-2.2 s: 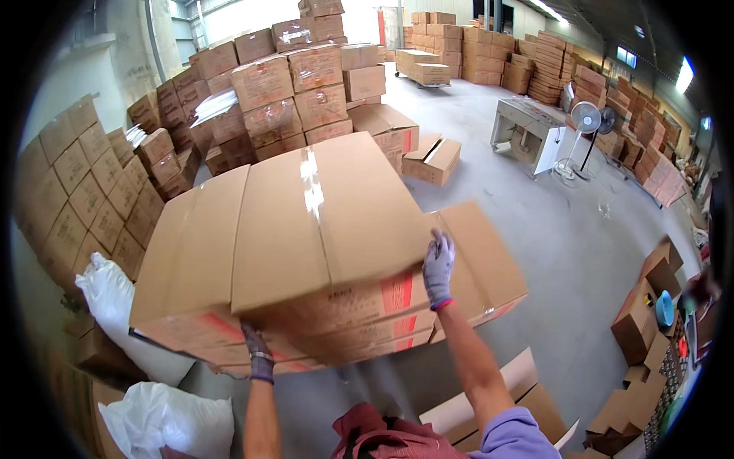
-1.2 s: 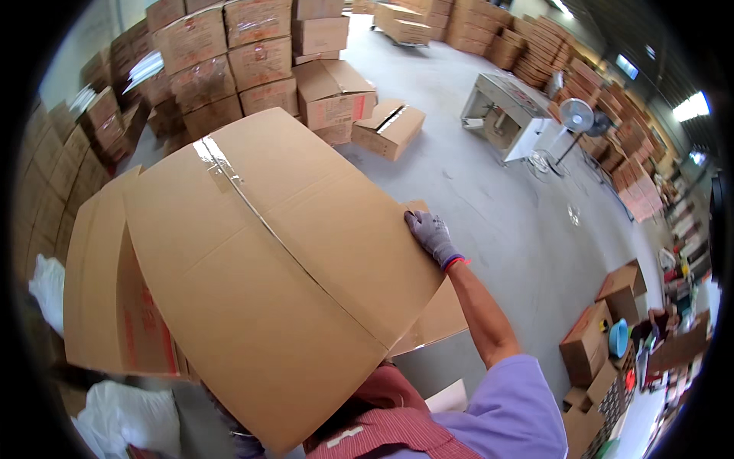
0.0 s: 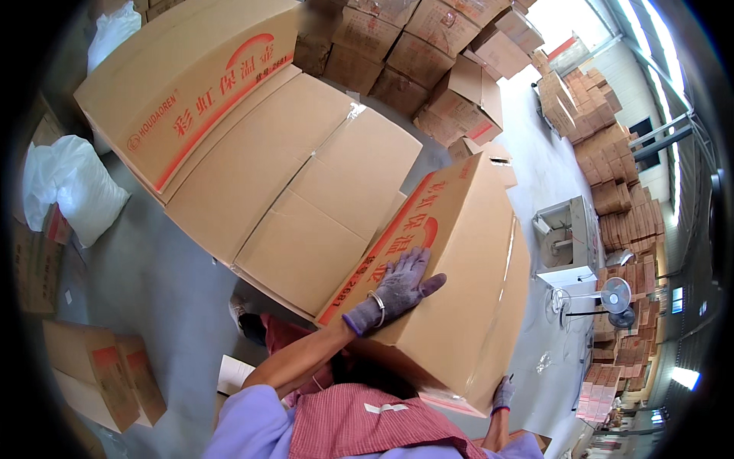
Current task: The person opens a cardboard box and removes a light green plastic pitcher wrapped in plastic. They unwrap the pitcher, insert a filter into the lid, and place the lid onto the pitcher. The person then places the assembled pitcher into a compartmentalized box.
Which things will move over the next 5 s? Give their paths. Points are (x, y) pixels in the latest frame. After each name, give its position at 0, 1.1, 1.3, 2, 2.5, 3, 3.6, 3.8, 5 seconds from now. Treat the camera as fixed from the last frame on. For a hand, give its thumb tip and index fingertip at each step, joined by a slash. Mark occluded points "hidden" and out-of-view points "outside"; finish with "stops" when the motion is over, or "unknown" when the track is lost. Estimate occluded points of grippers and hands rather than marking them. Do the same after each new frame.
cardboard box of green pitchers: (327, 195) (327, 195) (327, 195) (327, 195) (283, 170) (299, 158) (299, 157) (295, 164) (288, 167)
small knife: hidden (229, 293) (226, 281) (259, 280) (267, 251) (362, 136) (372, 112) (371, 115) (273, 221)
left hand: (439, 280)/(420, 251) (203, 243)/(219, 262) (198, 244)/(213, 259) (209, 249)/(221, 260) (212, 255)/(226, 263) (196, 248)/(215, 253) (193, 249)/(210, 247) (193, 249)/(210, 248) (186, 225)/(199, 227)
right hand: (506, 374)/(497, 382) (230, 294)/(225, 299) (229, 282)/(222, 287) (258, 284)/(257, 289) (255, 257)/(261, 261) (364, 137)/(362, 142) (375, 113)/(377, 116) (368, 117)/(368, 122) (256, 244)/(257, 242)

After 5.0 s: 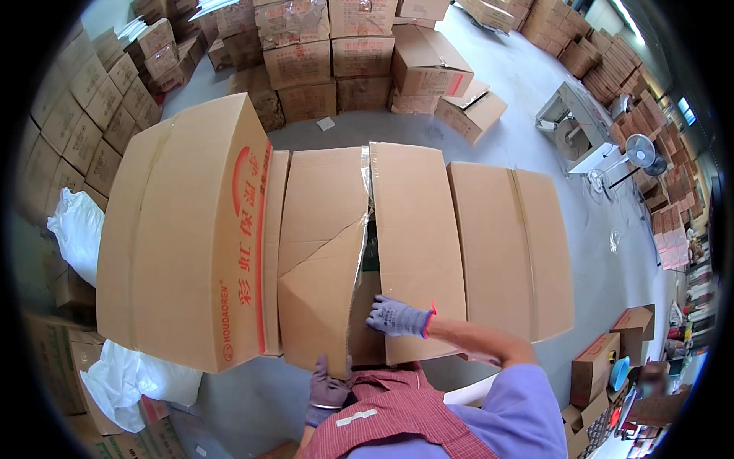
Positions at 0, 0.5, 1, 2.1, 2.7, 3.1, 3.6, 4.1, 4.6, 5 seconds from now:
cardboard box of green pitchers: (367, 255) (367, 253) (369, 254) (373, 250) (364, 227) (371, 231) stops
small knife: (377, 299) (428, 328) (439, 264) (415, 239) (426, 111) (377, 259) hidden hidden hidden hidden
clear plastic bag: hidden (297, 208) (297, 208) (371, 234) (367, 191) (358, 238) (434, 236) (425, 240) (424, 235) (430, 229)
light green pitcher: hidden hidden hidden hidden (322, 166) (322, 166) (310, 180) (307, 171) (328, 164) (364, 202)
left hand: (317, 357)/(328, 350) (276, 366)/(286, 355) (231, 369)/(240, 348) (247, 316)/(250, 304) (264, 244)/(260, 236) (300, 206)/(294, 201) (331, 194)/(334, 185) (327, 197)/(329, 189) (325, 145)/(331, 140) (321, 189)/(333, 181)
right hand: (377, 327)/(377, 324) (432, 326)/(444, 324) (441, 270)/(441, 265) (406, 219)/(399, 222) (430, 101)/(426, 106) (384, 266)/(373, 259) (458, 272)/(458, 263) (450, 271)/(452, 260) (445, 266)/(447, 256) (478, 256)/(493, 239)

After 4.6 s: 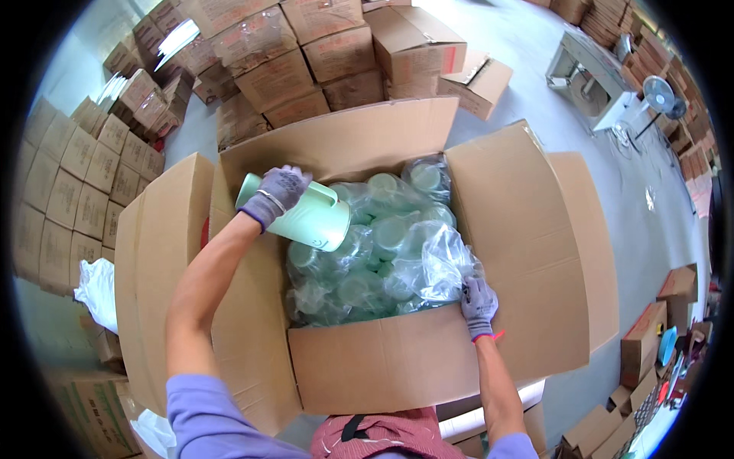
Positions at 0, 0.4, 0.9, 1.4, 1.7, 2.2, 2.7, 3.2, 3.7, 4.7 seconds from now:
small knife: hidden hidden (451, 278) (503, 274) (525, 259) (536, 249) (534, 307) (536, 308) (519, 307) (504, 331)
clear plastic bag: (436, 262) (436, 264) (436, 268) (470, 300) (467, 300) (408, 253) (427, 287) (401, 312) (414, 327) (448, 381)
light green pitcher: (300, 211) (347, 250) (342, 247) (446, 277) (454, 278) (452, 274) (456, 308) (437, 316) (436, 320) (447, 364)
left hand: (296, 185)/(303, 177) (300, 241)/(313, 226) (333, 288)/(337, 270) (439, 322)/(428, 302) (437, 316)/(437, 302) (429, 319)/(430, 308) (414, 320)/(419, 307) (396, 302)/(402, 301) (391, 320)/(392, 324) (431, 385)/(426, 345)
right hand: (465, 291)/(467, 279) (498, 288)/(516, 263) (434, 281)/(434, 283) (492, 273)/(488, 271) (510, 263)/(505, 258) (518, 256)/(515, 245) (516, 307)/(521, 281) (517, 306)/(513, 289) (500, 311)/(497, 296) (482, 333)/(497, 295)

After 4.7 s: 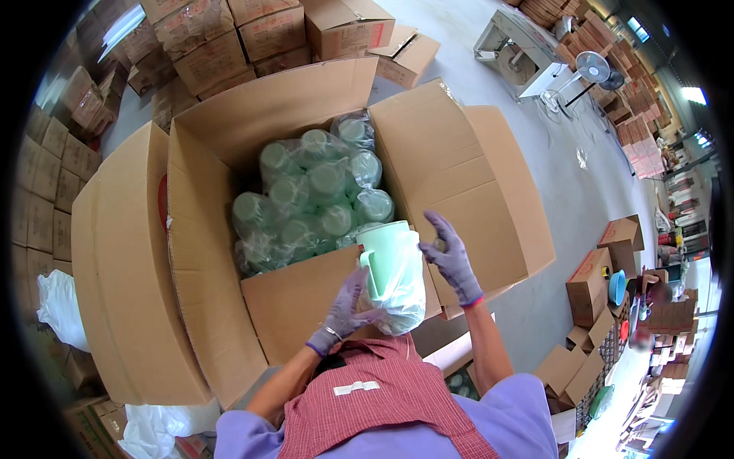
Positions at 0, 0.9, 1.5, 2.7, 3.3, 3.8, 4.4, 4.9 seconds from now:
cardboard box of green pitchers: (315, 212) (315, 212) (315, 212) (309, 206) (324, 258) (326, 253) (322, 238) (322, 238)
small knife: (439, 244) hidden hidden (368, 259) hidden hidden (389, 313) (391, 323)
clear plastic bag: (398, 298) (382, 314) (359, 275) (241, 172) stops
light green pitcher: (392, 273) (383, 289) (356, 283) (243, 171) stops
left hand: (383, 307)/(370, 266) (346, 315)/(340, 312) (338, 247)/(328, 226) (252, 183)/(264, 187) (329, 403)/(312, 393) (331, 382)/(322, 368) (353, 319)/(352, 316) (361, 329)/(353, 323)
right hand: (419, 247)/(426, 214) (391, 269)/(393, 235) (389, 251)/(390, 253) (368, 258)/(371, 256) (409, 395)/(402, 395) (391, 368)/(388, 366) (384, 312)/(389, 306) (387, 311)/(382, 303)

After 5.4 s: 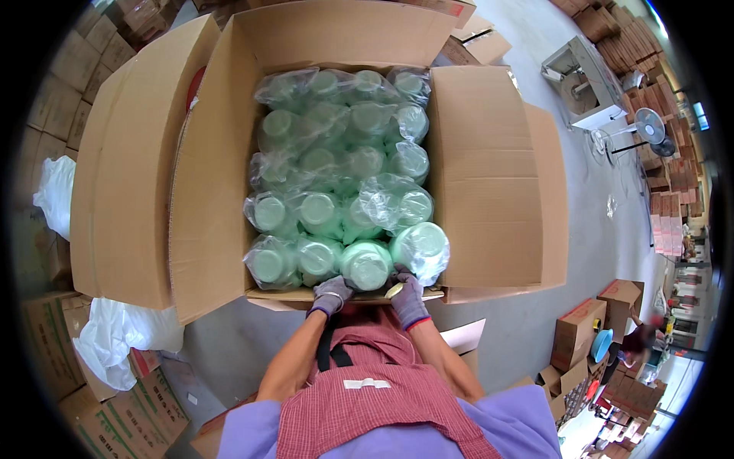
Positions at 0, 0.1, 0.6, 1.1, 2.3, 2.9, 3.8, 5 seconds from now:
small knife: (395, 290) (398, 296) (398, 299) (400, 322) hidden hidden hidden hidden
bagged light green pitcher: (421, 248) (425, 249) (413, 262) stops
left hand: (352, 289)/(344, 285) (351, 289)/(343, 285) (315, 280)/(308, 278) (319, 283)/(309, 280) (315, 285)/(298, 273) (294, 250)/(287, 238) (295, 246)/(295, 242) (352, 245)/(345, 241)
right hand: (400, 282)/(400, 268) (404, 280)/(403, 267) (390, 294)/(389, 283) (396, 304)/(391, 288) (333, 242)/(337, 236) (354, 236)/(355, 229) (388, 231)/(388, 228) (421, 238)/(421, 236)

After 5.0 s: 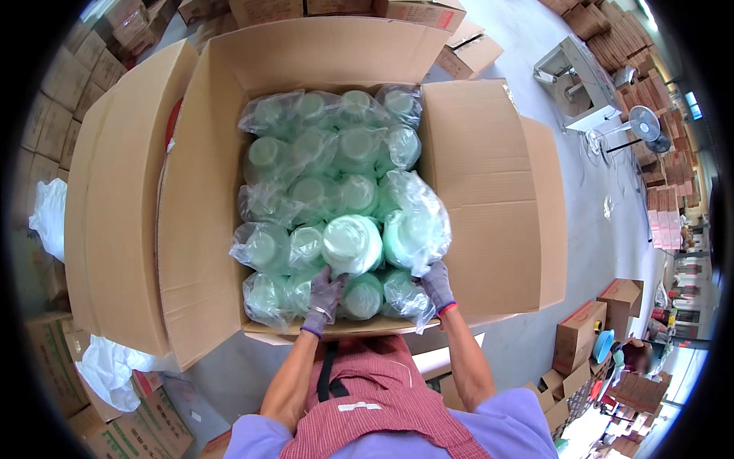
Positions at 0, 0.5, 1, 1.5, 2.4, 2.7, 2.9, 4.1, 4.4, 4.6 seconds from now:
bagged light green pitcher: (415, 233) (409, 254) hidden hidden hidden hidden hidden hidden hidden hidden
bagged light green pitcher: (352, 244) (339, 215) (596, 428) outside outside outside outside outside outside outside
left hand: (345, 275)/(337, 271) (251, 260)/(275, 239) outside/(513, 448) outside outside outside outside outside outside outside
right hand: (416, 264)/(415, 261) (429, 279)/(443, 262) (355, 410)/(360, 400) outside outside outside outside outside outside outside

